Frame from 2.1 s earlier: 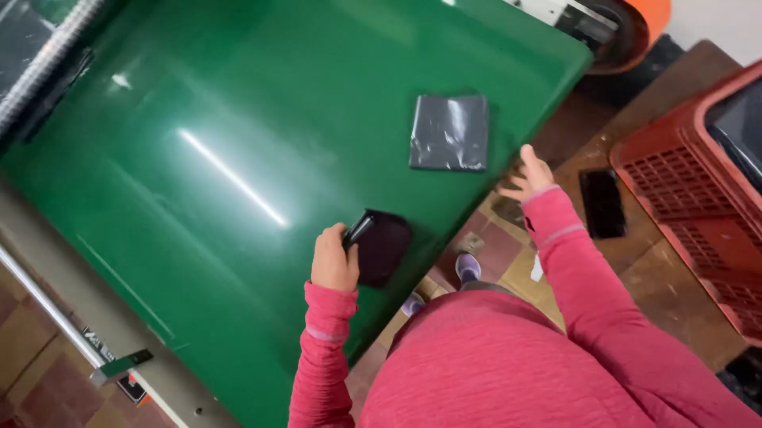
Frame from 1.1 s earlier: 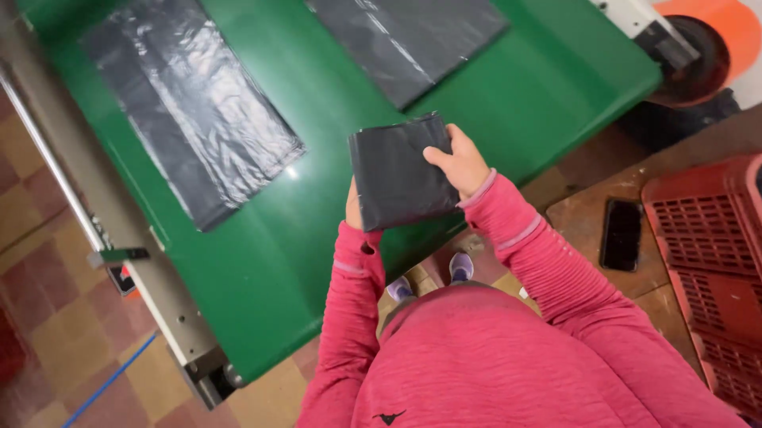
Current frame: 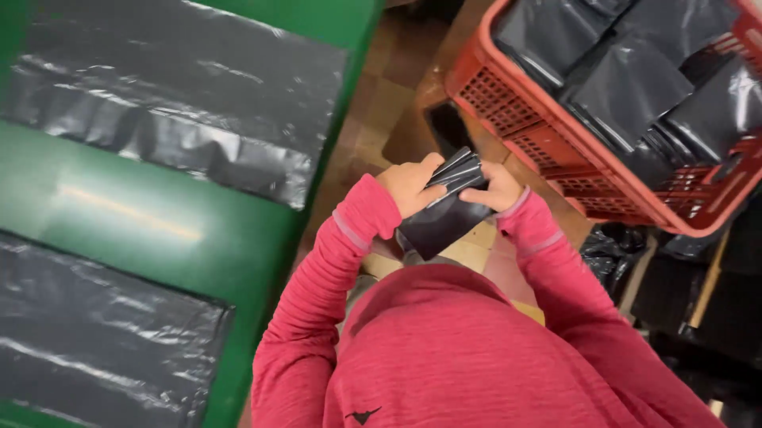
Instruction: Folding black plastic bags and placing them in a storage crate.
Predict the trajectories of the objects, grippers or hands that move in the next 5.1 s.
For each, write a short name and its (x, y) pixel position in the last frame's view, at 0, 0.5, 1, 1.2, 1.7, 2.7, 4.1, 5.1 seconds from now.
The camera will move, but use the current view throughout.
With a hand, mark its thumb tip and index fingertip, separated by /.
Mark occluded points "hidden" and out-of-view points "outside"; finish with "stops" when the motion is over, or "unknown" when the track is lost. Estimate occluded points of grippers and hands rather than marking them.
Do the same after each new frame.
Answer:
folded black plastic bag: (445, 212) (551, 205) stops
black plastic bag: (101, 333) (101, 333) (43, 355) (52, 349) (50, 373) (150, 307) (195, 300) (195, 300)
black plastic bag: (179, 95) (179, 95) (179, 95) (179, 95) (179, 95) (179, 95) (179, 95) (68, 125)
left hand: (443, 189)/(438, 165) (327, 271)/(302, 255) (234, 348)/(193, 339) (220, 340)/(190, 334) outside/(192, 421) (144, 307)/(136, 300) (195, 314)/(172, 320) (130, 154)/(124, 156)
right hand: (464, 198)/(455, 167) (569, 214)/(584, 206) (233, 269)/(250, 238) (215, 264)/(245, 242) (270, 302)/(261, 294) (157, 241)/(147, 232) (283, 286)/(271, 273) (164, 51)/(155, 40)

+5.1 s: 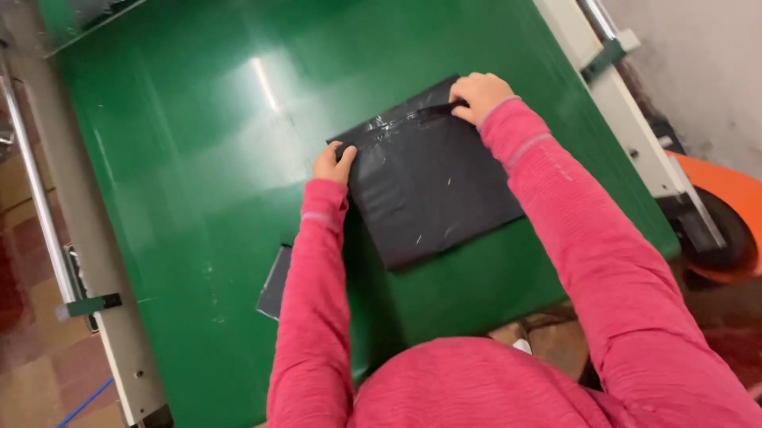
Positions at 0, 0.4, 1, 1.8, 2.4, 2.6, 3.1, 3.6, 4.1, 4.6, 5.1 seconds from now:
black plastic bag: (276, 283) (276, 283) (276, 283) (276, 283) (301, 261) (320, 259) (549, 375) hidden hidden hidden hidden
black plastic bag: (429, 176) (433, 172) (440, 200) (478, 230) (329, 301) (344, 296) (531, 395) (588, 412) outside stops
left hand: (353, 148)/(343, 142) (411, 158)/(384, 138) (412, 243)/(378, 215) (459, 210)/(442, 203) (300, 281)/(278, 275) (324, 280)/(300, 273) (482, 405)/(485, 400) (445, 397)/(445, 385) (431, 414)/(423, 388) (409, 408)/(407, 378) (425, 373)/(434, 356)
right hand: (453, 112)/(455, 101) (447, 105)/(443, 93) (495, 210)/(488, 204) (505, 250)/(501, 250) (340, 297)/(353, 271) (355, 292)/(379, 262) (555, 402)/(555, 393) outside (493, 375)/(493, 365) (478, 355)/(476, 343) (495, 350)/(500, 333)

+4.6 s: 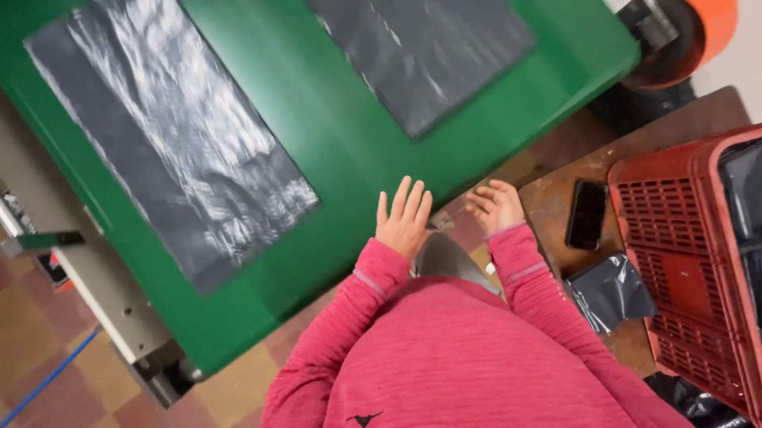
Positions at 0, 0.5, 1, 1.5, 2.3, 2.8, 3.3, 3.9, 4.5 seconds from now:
black plastic bag: (173, 137) (173, 137) (173, 137) (173, 137) (173, 137) (173, 137) (173, 137) outside outside
black plastic bag: (423, 50) (411, 54) (408, 5) outside outside (433, 49) (299, 116) stops
left hand: (430, 229)/(427, 193) (446, 186)/(456, 163) outside outside (390, 76)/(381, 46) (389, 48)/(390, 78) (366, 106)/(338, 78) (222, 260)/(195, 234) (185, 288)/(179, 272)
right hand: (497, 190)/(495, 181) (516, 182)/(521, 163) outside outside (471, 35)/(465, 16) (460, 96)/(455, 88) (464, 117)/(479, 100) (275, 230)/(246, 210) (314, 235)/(307, 228)

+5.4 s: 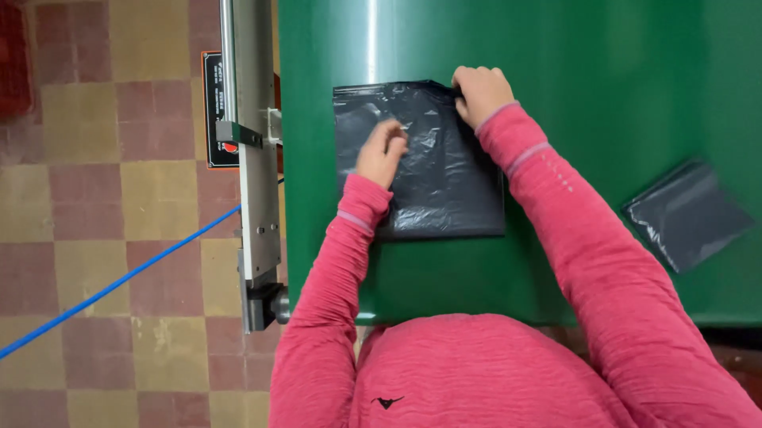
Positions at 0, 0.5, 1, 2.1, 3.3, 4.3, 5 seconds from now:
black plastic bag: (423, 160) (421, 193) (439, 220) outside outside outside outside
black plastic bag: (688, 215) (688, 215) (688, 215) hidden outside hidden hidden
left hand: (402, 142)/(385, 122) (377, 224)/(345, 184) (421, 211)/(419, 222) (739, 77)/(705, 76) outside (673, 380)/(691, 365) (621, 352)/(643, 329)
right hand: (460, 102)/(460, 91) (477, 217)/(471, 211) (442, 260)/(435, 246) outside outside outside (725, 325)/(714, 310)

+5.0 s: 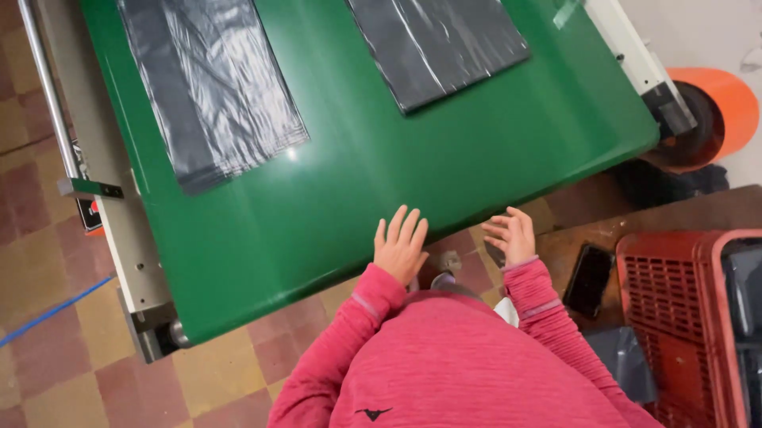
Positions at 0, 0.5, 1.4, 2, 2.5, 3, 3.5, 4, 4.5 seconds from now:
black plastic bag: (212, 83) (212, 83) (212, 83) (212, 83) (212, 83) (212, 83) (212, 83) (212, 83) (216, 187)
black plastic bag: (438, 45) (469, 99) (471, 88) (467, 68) (452, 94) (465, 102) (470, 133) (380, 149) (380, 149)
left hand: (424, 254)/(424, 221) (486, 223)/(493, 206) (403, 42)/(390, 43) (467, 94)/(463, 76) (364, 105)/(383, 105) (410, 172)/(412, 166) (433, 124)/(433, 139) (343, 174)/(312, 141) (257, 269)/(241, 241)
right hand: (514, 216)/(510, 209) (527, 238)/(528, 222) (539, 131)/(546, 121) (504, 28)/(509, 11) (522, 118)/(516, 111) (486, 152)/(478, 128) (487, 167)/(480, 158) (424, 208)/(433, 179) (287, 271)/(279, 225)

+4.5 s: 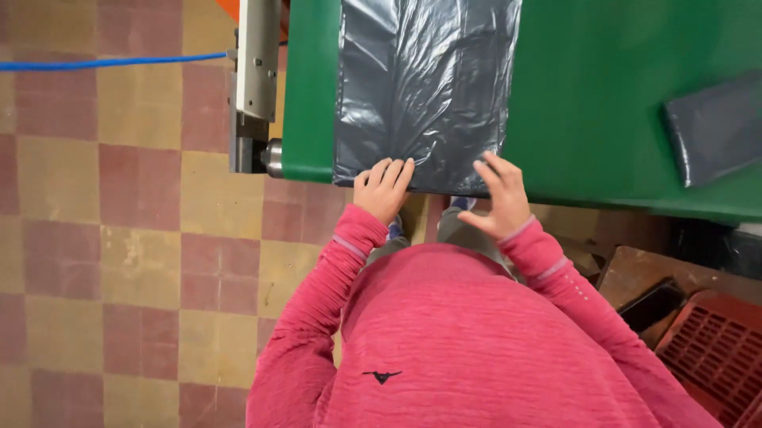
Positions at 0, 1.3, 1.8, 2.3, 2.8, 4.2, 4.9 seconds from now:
black plastic bag: (425, 89) (437, 120) (432, 114) (427, 101) (447, 139) (622, 121) (646, 304)
black plastic bag: (718, 128) (718, 128) (718, 128) (718, 128) (718, 128) outside outside
left hand: (408, 194)/(411, 160) outside (383, 14)/(414, 32) (387, 110)/(375, 70) (417, 98)/(419, 126) (760, 89)/(736, 81) outside
right hand: (461, 212)/(486, 160) (501, 24)/outside (499, 34)/(500, 13) (494, 98)/(489, 83) (454, 167)/(449, 165) outside outside

